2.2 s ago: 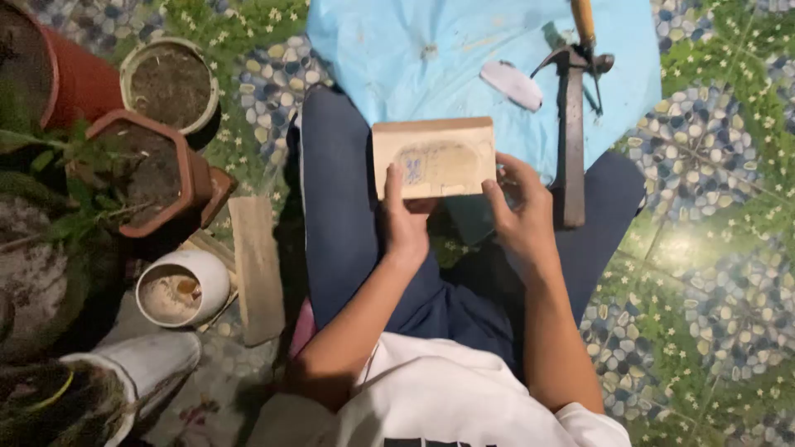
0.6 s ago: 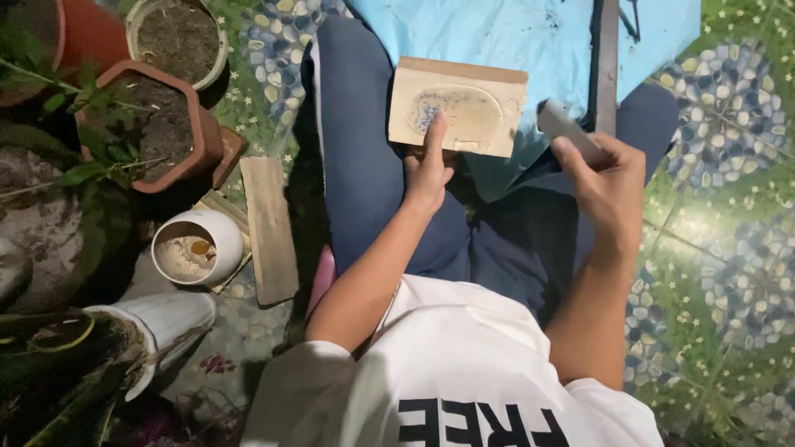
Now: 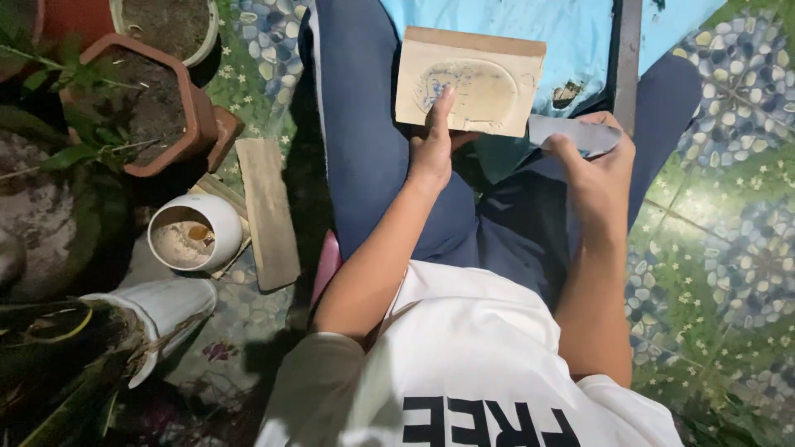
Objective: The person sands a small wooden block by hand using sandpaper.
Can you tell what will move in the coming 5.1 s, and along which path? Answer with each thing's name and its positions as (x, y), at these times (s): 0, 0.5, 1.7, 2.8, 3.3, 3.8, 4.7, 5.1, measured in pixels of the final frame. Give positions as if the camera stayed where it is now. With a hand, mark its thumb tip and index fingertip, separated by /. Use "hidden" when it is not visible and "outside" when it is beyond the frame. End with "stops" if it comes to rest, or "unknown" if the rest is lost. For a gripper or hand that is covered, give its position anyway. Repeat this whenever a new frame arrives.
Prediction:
folded piece of gray sandpaper: (573, 135) (539, 111) (507, 81) (493, 67) (522, 94) (521, 90) (549, 114) (566, 103)
left hand: (449, 83)/(444, 102) (454, 87)/(450, 95) (449, 103)/(450, 93) (447, 101)/(459, 94) (450, 88)/(451, 104) (454, 95)/(448, 112) (441, 96)/(446, 97) (448, 100)/(444, 98)
right hand: (554, 141)/(567, 137) (545, 113)/(559, 104) (511, 75)/(510, 77) (510, 66)/(505, 64) (532, 107)/(539, 101) (539, 101)/(536, 111) (543, 119)/(539, 125) (559, 111)/(564, 117)

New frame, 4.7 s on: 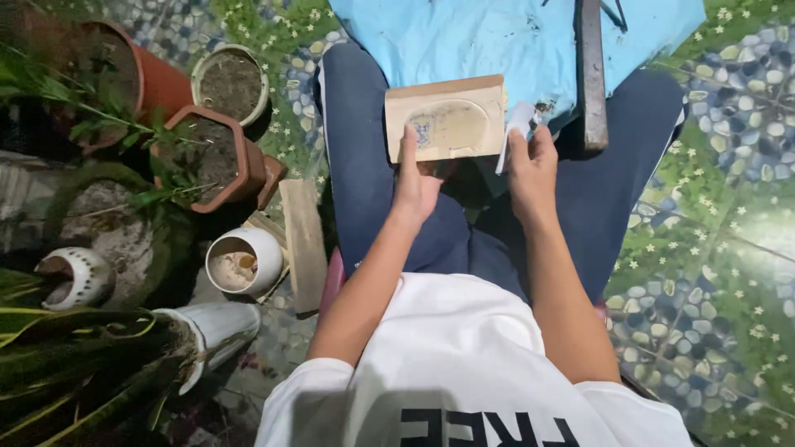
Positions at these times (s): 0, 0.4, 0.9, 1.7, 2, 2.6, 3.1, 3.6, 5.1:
small wooden block: (446, 119) (446, 118) (447, 120) (446, 122) (446, 145) (440, 138) (466, 128) (474, 69) (479, 65)
folded piece of gray sandpaper: (515, 128) (524, 115) (499, 121) (489, 119) (483, 128) (472, 121) (510, 115) (550, 28) (533, 53)
left hand: (411, 120)/(428, 123) (425, 124)/(430, 124) (424, 127)/(434, 127) (427, 128)/(429, 132) (431, 149)/(428, 162) (421, 137)/(427, 134) (440, 118)/(438, 129) (474, 131)/(449, 157) (487, 113)/(489, 25)
right hand: (513, 133)/(511, 139) (522, 124)/(529, 129) (503, 125)/(500, 121) (496, 130)/(493, 117) (498, 140)/(491, 127) (495, 133)/(480, 116) (510, 116)/(515, 119) (548, 34)/(549, 29) (537, 56)/(540, 56)

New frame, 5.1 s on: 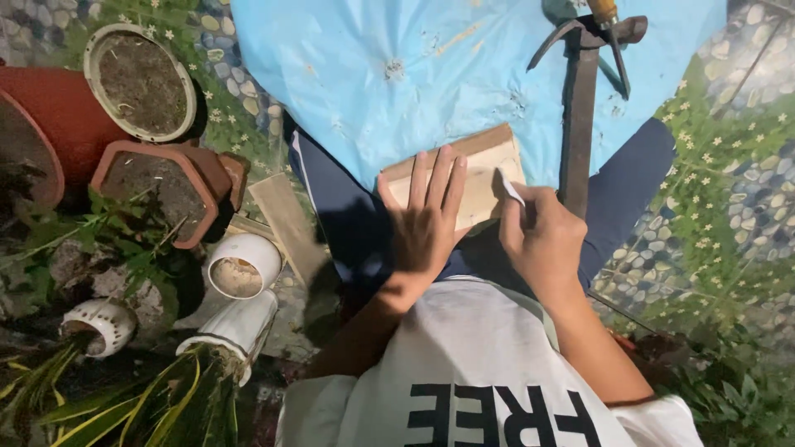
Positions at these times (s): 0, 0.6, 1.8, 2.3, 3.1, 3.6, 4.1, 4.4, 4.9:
folded piece of gray sandpaper: (512, 191) (538, 211) (535, 200) (532, 202) (533, 193) (533, 197) (528, 191) (534, 198) (528, 187)
left hand: (467, 216)/(463, 159) (470, 203)/(464, 154) (474, 201)/(466, 154) (475, 206)/(464, 153) (475, 210)/(464, 159) (474, 216)/(465, 159) (478, 209)/(465, 159) (474, 218)/(465, 159) (480, 210)/(465, 158)
right hand: (517, 198)/(519, 195) (534, 219)/(539, 214) (513, 193)/(529, 196) (512, 197)/(535, 202) (518, 185)/(534, 193) (511, 193)/(535, 198) (515, 183)/(526, 196) (517, 191)/(532, 204) (510, 182)/(525, 194)

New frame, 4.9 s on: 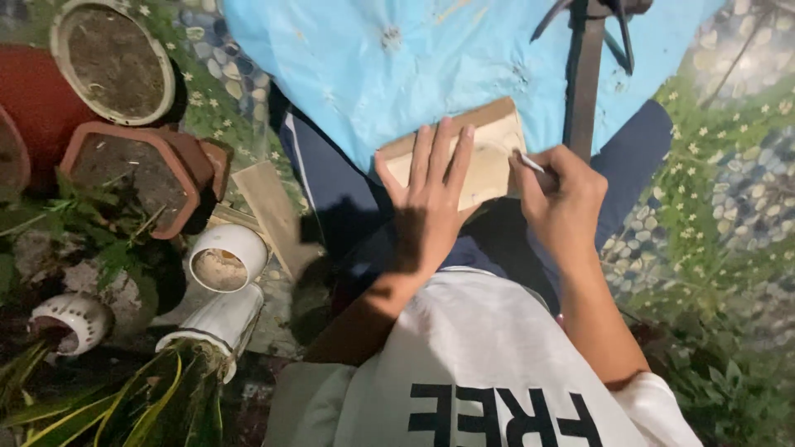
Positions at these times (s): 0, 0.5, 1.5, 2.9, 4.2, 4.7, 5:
small wooden block: (452, 158) (456, 157) (456, 161) (463, 176) (462, 169) stops
folded piece of gray sandpaper: (533, 165) (536, 172) (560, 177) (586, 229) (589, 223) (573, 192) (546, 174)
left hand: (480, 192)/(470, 132) (474, 194)/(472, 132) (477, 195)/(473, 134) (467, 224)/(470, 140) (465, 199)/(457, 137) stops
right hand: (514, 160)/(529, 173) (516, 168)/(528, 180) (539, 175)/(555, 178) (573, 224)/(586, 220) (560, 217)/(532, 203) (559, 200)/(584, 167) (540, 177)/(543, 166)

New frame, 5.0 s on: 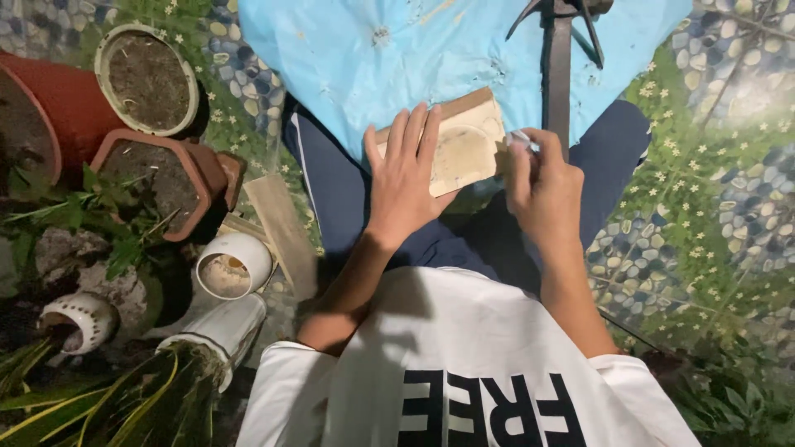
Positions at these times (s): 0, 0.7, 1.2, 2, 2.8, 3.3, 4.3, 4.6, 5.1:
folded piece of gray sandpaper: (523, 144) (506, 135) (506, 130) (512, 141) (507, 126) (513, 141) (514, 134) (514, 128) (516, 141)
right hand: (517, 147)/(520, 137) (493, 131)/(498, 127) (493, 123)/(500, 122) (498, 133)/(504, 134) (497, 119)/(502, 123) (499, 131)/(505, 136) (498, 125)/(505, 130) (492, 119)/(504, 120) (497, 138)/(506, 136)

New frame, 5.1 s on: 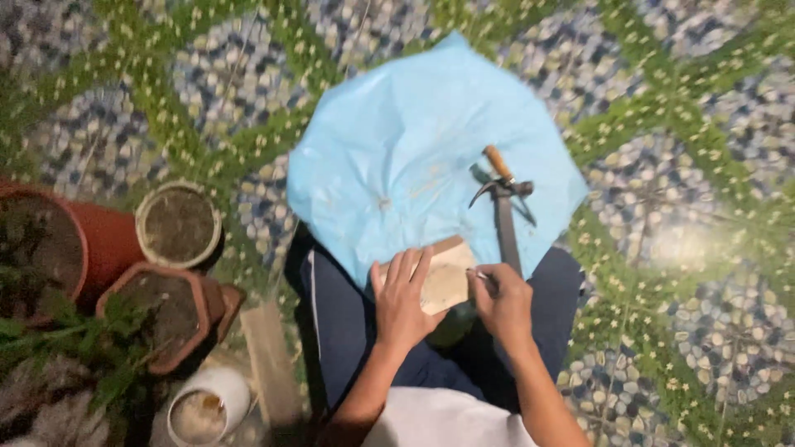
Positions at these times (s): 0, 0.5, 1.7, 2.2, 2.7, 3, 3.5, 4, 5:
right hand: (469, 276)/(476, 274) (465, 260)/(468, 269) (470, 278)/(476, 276) (464, 267)/(472, 264) (468, 275)/(476, 273) (468, 270)/(476, 268) (463, 263)/(473, 260) (468, 271)/(475, 270) (469, 271)/(477, 268)

